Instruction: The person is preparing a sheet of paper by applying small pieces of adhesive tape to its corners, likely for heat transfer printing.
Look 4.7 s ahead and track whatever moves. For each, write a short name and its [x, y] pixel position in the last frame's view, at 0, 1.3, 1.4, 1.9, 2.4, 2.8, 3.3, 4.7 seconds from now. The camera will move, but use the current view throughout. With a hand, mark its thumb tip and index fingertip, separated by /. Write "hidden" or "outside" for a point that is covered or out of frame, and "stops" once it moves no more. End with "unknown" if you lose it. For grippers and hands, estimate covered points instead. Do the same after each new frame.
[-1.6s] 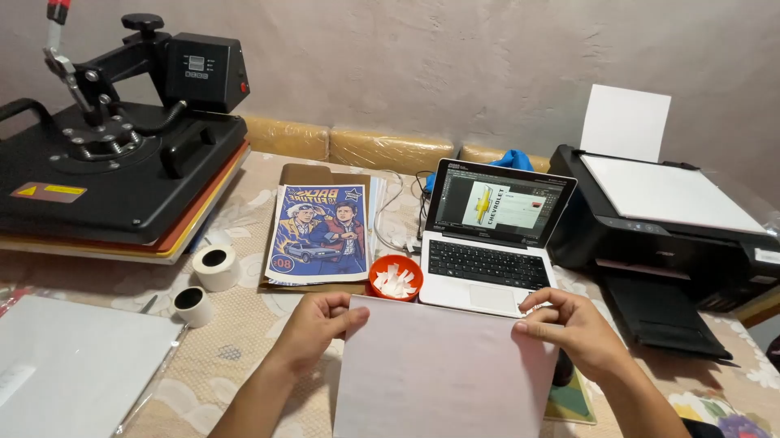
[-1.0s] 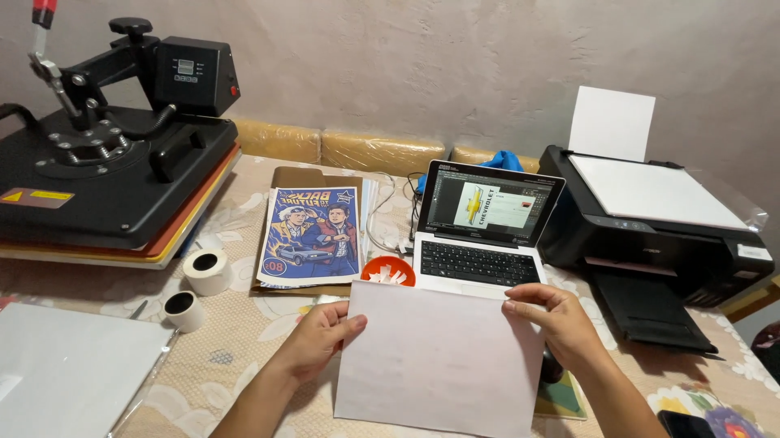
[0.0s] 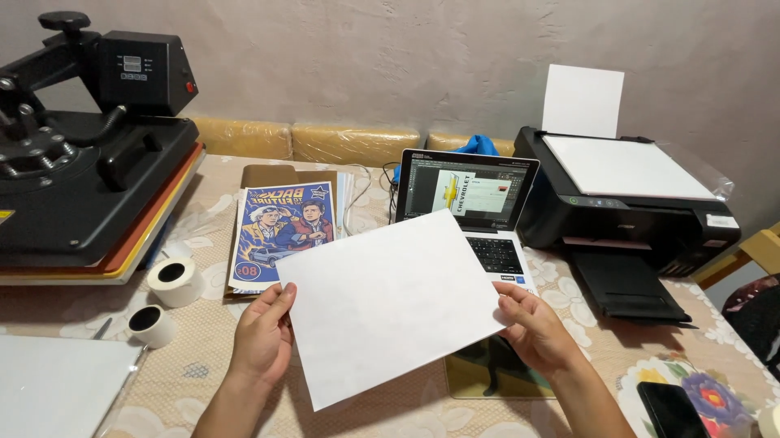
white paper-covered sheet: [390, 307] [414, 312] [411, 315] [397, 331] [410, 316] [189, 244] outside outside
left hand: [293, 289]/[296, 286] [347, 352]/[352, 333] [351, 357]/[362, 314] [348, 321]/[352, 291] [355, 336]/[358, 306] [112, 324]/[86, 299] outside [255, 274]/[239, 260]
right hand: [501, 302]/[486, 285] [486, 295]/[491, 273] [482, 300]/[488, 277] [454, 342]/[453, 325] [473, 339]/[471, 319] [458, 366]/[455, 346] [442, 380]/[440, 369] [440, 379]/[439, 378]

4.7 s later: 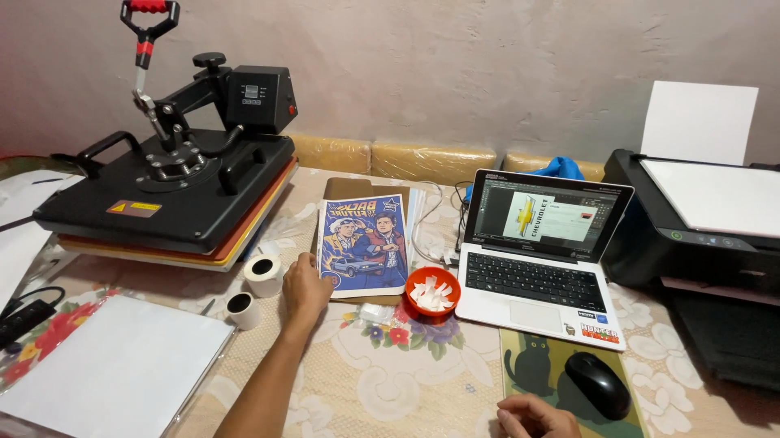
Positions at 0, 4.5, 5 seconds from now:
Back to the Future print: [363, 246] [424, 407] [424, 407]
plastic bag of white blanks: [210, 363] [9, 419] [32, 389]
left hand: [328, 278]/[316, 264] [24, 437]/outside unknown

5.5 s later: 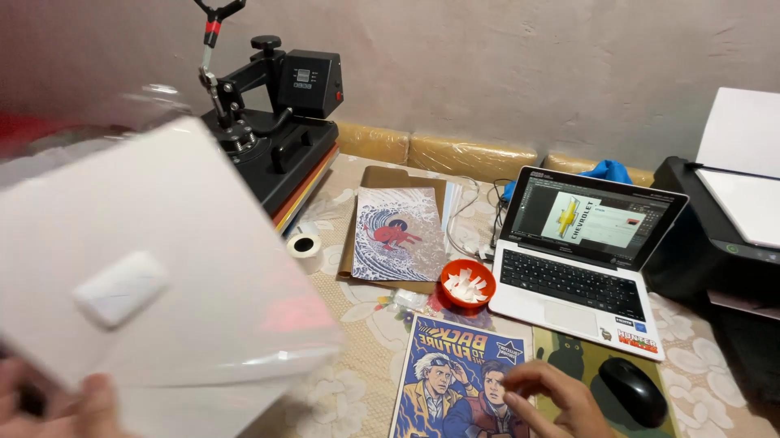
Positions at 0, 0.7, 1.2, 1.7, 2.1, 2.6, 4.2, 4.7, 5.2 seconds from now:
plastic bag of white blanks: [152, 286] [357, 303] [353, 305] [345, 326] [346, 328] [346, 326] [47, 268] [96, 287] [189, 331]
left hand: [142, 368]/[61, 362] [309, 351]/[270, 324] [322, 354]/[287, 328] [331, 352]/[291, 318] [331, 352]/[289, 314] [336, 351]/[290, 314] [32, 314]/outside [69, 317]/[35, 303] [150, 332]/[102, 344]
right hand: [505, 396]/[499, 381] [440, 291]/[438, 274] [410, 262]/[432, 201] [366, 276]/[340, 274] [345, 277]/[347, 271] [356, 254]/[346, 266] unknown

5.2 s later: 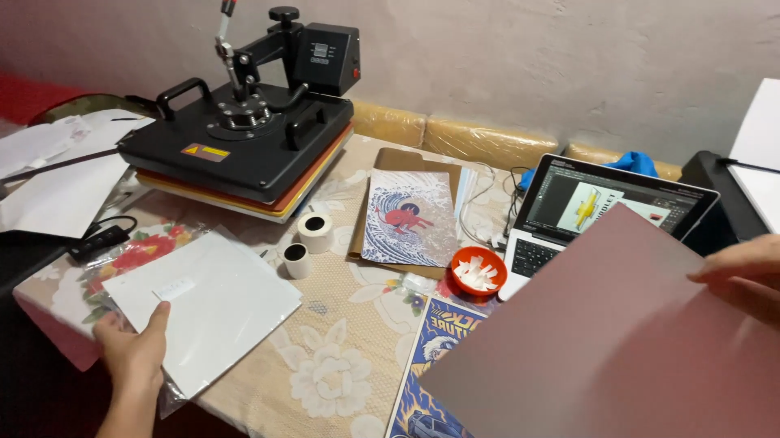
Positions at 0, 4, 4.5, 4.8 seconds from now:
plastic bag of white blanks: [201, 307] [260, 283] stops
glossy white blank panel: [603, 341] hidden [540, 364] [496, 326]
left hand: [163, 306]/[117, 314] [445, 192]/[444, 185] [481, 342]/[489, 332] [423, 298]/[429, 287]

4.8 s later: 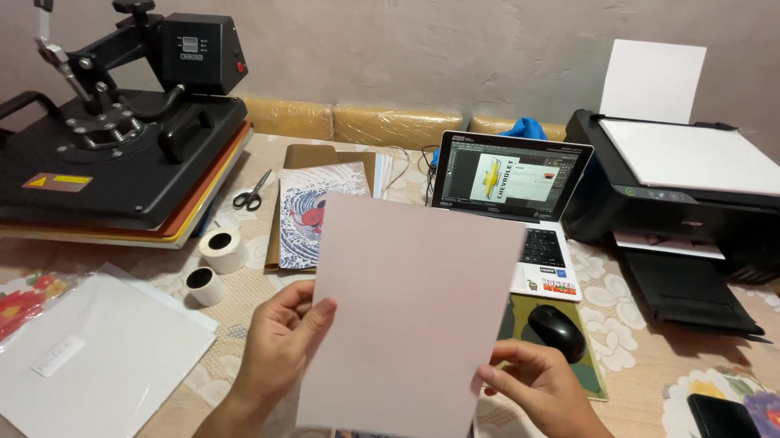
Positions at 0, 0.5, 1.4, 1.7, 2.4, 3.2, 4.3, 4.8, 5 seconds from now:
Back to the Future print: [366, 434] [366, 434] [366, 434] [366, 434] [373, 380] [404, 375] [329, 382] [362, 366] [359, 342]
glossy white blank panel: [412, 316] [399, 320] [383, 299] [310, 271] [231, 308] [325, 368] [310, 376] [312, 357] [302, 329]
left hand: [332, 306]/[338, 292] [305, 315]/[330, 283] [328, 338]/[326, 317] [247, 316]/[270, 295] [192, 308]/[173, 282] [287, 366]/[287, 330] [301, 353]/[313, 346] [330, 368]/[324, 347] [320, 345]/[312, 315]
right hand: [484, 367]/[479, 362] [485, 305]/[471, 311] [463, 339]/[465, 318] [476, 354]/[487, 314] [455, 377]/[459, 338] [496, 345]/[483, 338] [394, 323]/[398, 297] [426, 393]/[428, 356] [447, 339]/[456, 299]

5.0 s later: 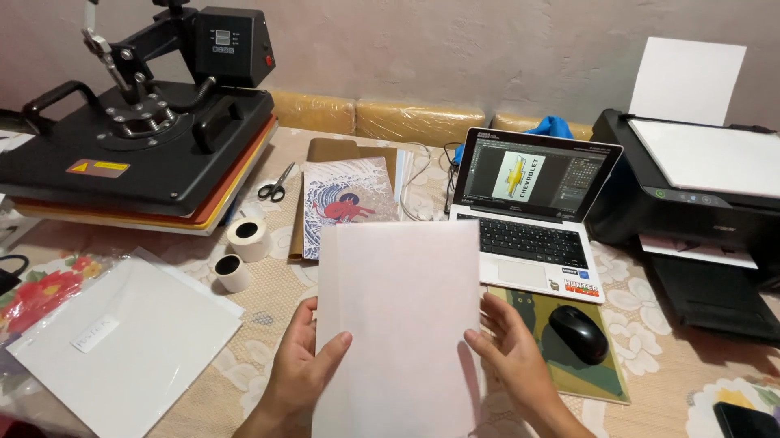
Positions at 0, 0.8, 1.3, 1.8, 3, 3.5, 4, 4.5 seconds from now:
Back to the Future print: [408, 328] [436, 316] [429, 328] [433, 361] [430, 358] [433, 356] [434, 303] [437, 281]
left hand: [347, 335]/[339, 306] [381, 346]/[370, 326] [371, 327]/[376, 310] [382, 351]/[378, 332] [375, 300]/[381, 294] [381, 293]/[381, 281] [378, 266]/[382, 257] [387, 233]/[388, 224]
right hand: [470, 336]/[479, 297] [470, 343]/[494, 311] [480, 361]/[497, 318] [480, 310]/[485, 283] [479, 318]/[480, 304] [487, 307]/[489, 290] [485, 315]/[488, 291] [493, 310]/[489, 298]

